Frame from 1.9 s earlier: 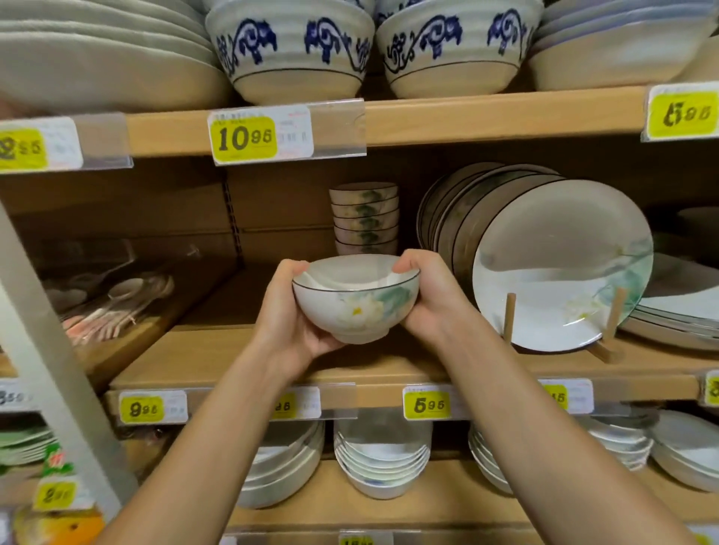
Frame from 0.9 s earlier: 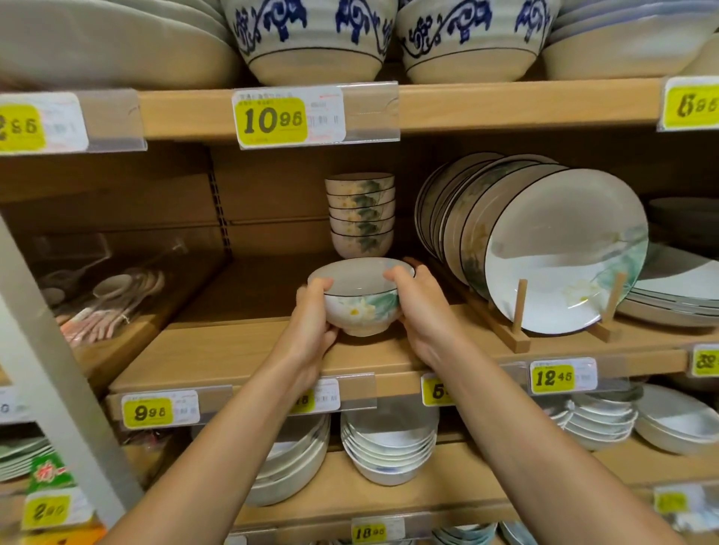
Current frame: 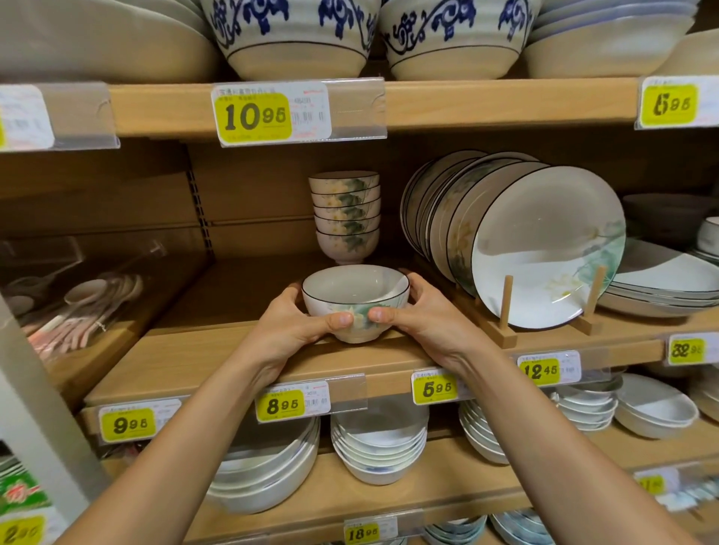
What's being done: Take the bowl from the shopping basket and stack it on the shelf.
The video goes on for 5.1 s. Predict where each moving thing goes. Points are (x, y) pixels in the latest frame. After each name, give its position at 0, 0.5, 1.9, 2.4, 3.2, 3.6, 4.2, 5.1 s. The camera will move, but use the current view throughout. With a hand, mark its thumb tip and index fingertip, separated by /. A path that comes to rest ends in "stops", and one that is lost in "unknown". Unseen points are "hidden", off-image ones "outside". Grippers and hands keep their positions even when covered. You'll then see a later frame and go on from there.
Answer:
white floral bowl with dark rim: (355, 301) (354, 288) (351, 265) stops
left hand: (353, 320)/(328, 283) (359, 302)/(334, 281) (339, 282)/(302, 254) (285, 347)/(280, 319) outside unknown
right hand: (368, 320)/(378, 284) (367, 304)/(378, 281) (375, 275)/(400, 258) (431, 321)/(422, 306) outside outside outside outside

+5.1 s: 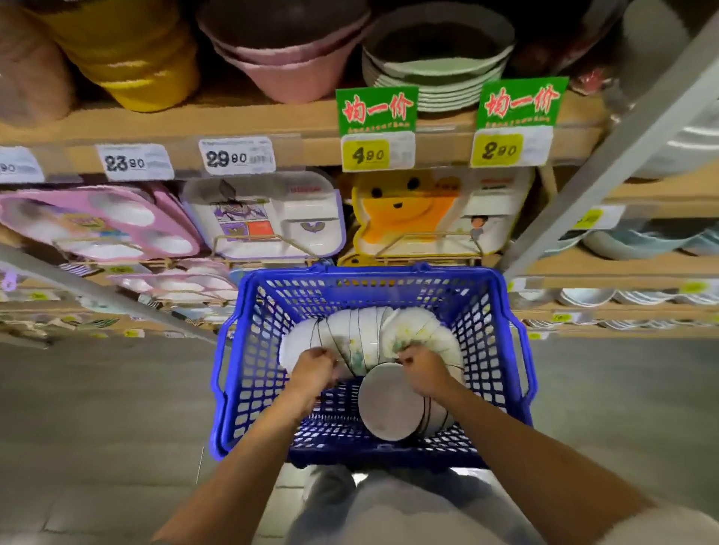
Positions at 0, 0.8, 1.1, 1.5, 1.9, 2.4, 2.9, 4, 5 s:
white floral bowl with dark rim: (391, 401) (390, 399) (381, 387) (381, 336) (412, 288) (694, 371) outside outside outside
left hand: (330, 357)/(341, 362) (364, 401)/(372, 404) (352, 392)/(360, 387) (343, 349)/(350, 339) (350, 241)/(365, 255) (610, 279)/(641, 261) outside outside outside
right hand: (407, 368)/(403, 371) (403, 380)/(400, 363) (406, 370)/(401, 348) (417, 314)/(407, 285) (487, 268)/(479, 225) outside unknown

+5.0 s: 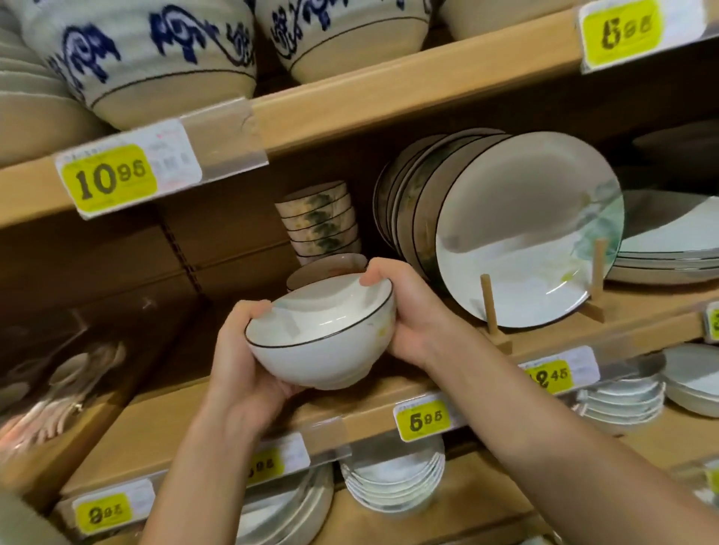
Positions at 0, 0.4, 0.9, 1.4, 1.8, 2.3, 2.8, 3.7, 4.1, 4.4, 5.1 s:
white floral bowl with dark rim: (322, 331) (317, 336) (283, 249) (303, 235) (309, 256) (322, 268) (321, 269) (269, 345) hidden hidden hidden
left hand: (275, 308)/(313, 300) (271, 325)/(301, 305) (239, 234)/(267, 224) (263, 214)/(280, 217) (263, 238)/(275, 242) (281, 250)/(290, 255) (284, 261)/(294, 262) outside unknown
right hand: (361, 289)/(328, 285) (351, 292)/(343, 284) (320, 219)/(320, 230) (307, 203)/(327, 194) (311, 237)/(325, 221) (329, 244)/(351, 240) (328, 243)/(358, 240) outside outside outside outside

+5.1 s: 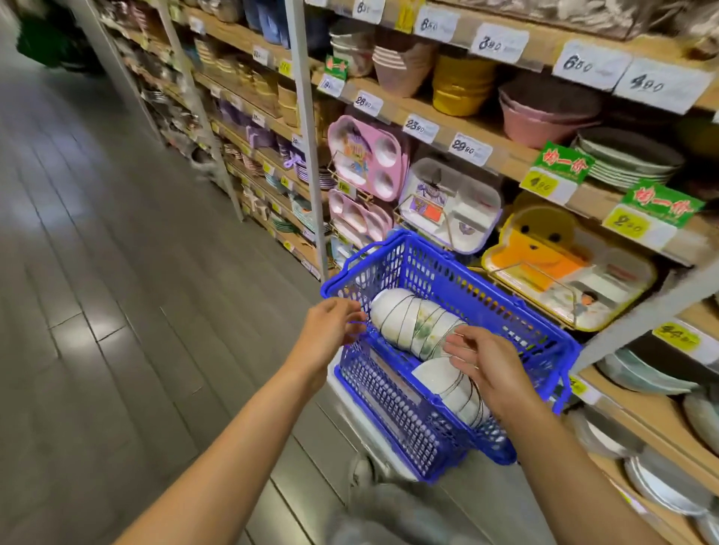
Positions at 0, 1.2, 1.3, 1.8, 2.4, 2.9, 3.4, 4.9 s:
white floral bowl with dark rim: (438, 380) (438, 380) (438, 380) (431, 383) (431, 365) (477, 285) (499, 217) outside
left hand: (351, 306)/(363, 308) (442, 301)/(441, 306) (436, 313)/(435, 315) (422, 370)/(416, 374) (422, 349)/(419, 352) (452, 272)/(465, 261) (472, 187)/(494, 182) outside
right hand: (462, 329)/(452, 331) (460, 357)/(464, 362) (453, 366)/(464, 370) (455, 389)/(466, 370) (460, 365)/(465, 356) (511, 299)/(506, 289) (544, 224)/(533, 223) unknown

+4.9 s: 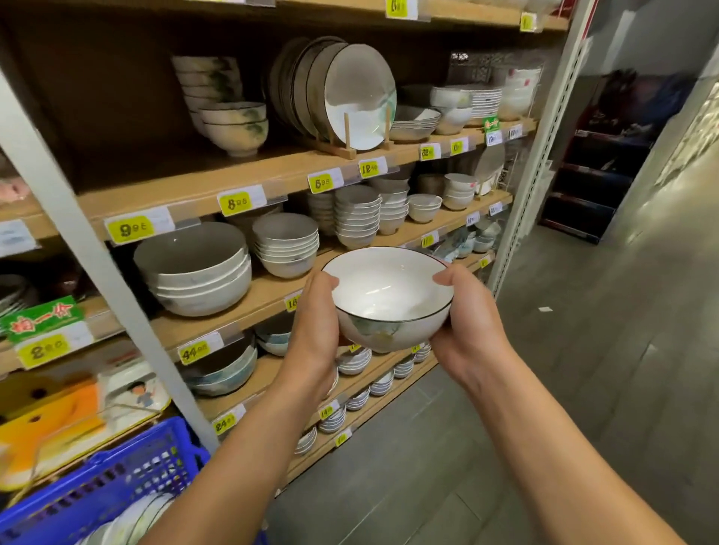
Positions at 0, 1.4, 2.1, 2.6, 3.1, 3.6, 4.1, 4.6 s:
white floral bowl with dark rim: (389, 297) (279, 130) (278, 132) (267, 130) (247, 76) (229, 80) (230, 97) (231, 101)
left hand: (333, 276)/(357, 276) (246, 121)/(254, 116) (247, 113)/(258, 113) (239, 113)/(246, 112) (217, 68)/(220, 59) (204, 67)/(210, 72) (204, 92)/(210, 97) (206, 96)/(210, 104)
right hand: (432, 283)/(413, 262) (299, 102)/(289, 103) (295, 118)/(266, 115) (279, 99)/(272, 111) (266, 51)/(256, 58) (259, 63)/(245, 66) (257, 78)/(246, 84) (259, 86)/(247, 92)

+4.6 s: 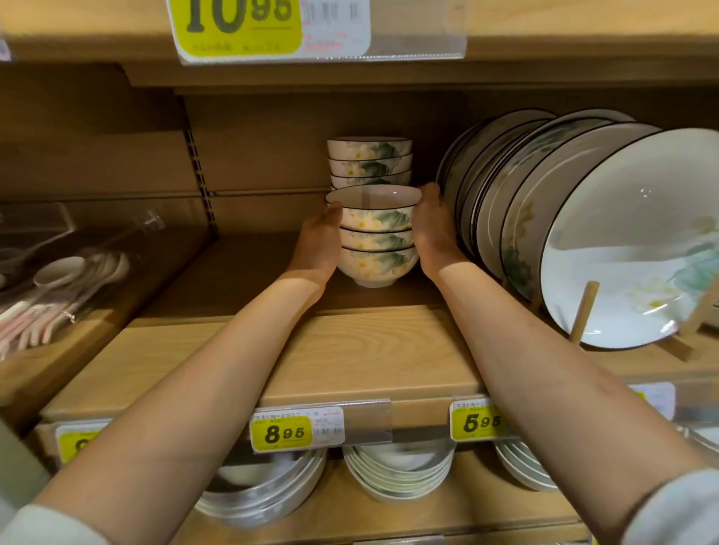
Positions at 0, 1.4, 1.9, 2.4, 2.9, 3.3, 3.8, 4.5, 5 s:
left hand: (336, 204)/(345, 209) (257, 323)/(291, 308) outside unknown
right hand: (425, 189)/(401, 199) (436, 340)/(404, 329) (405, 511)/(376, 518) outside outside outside outside outside outside

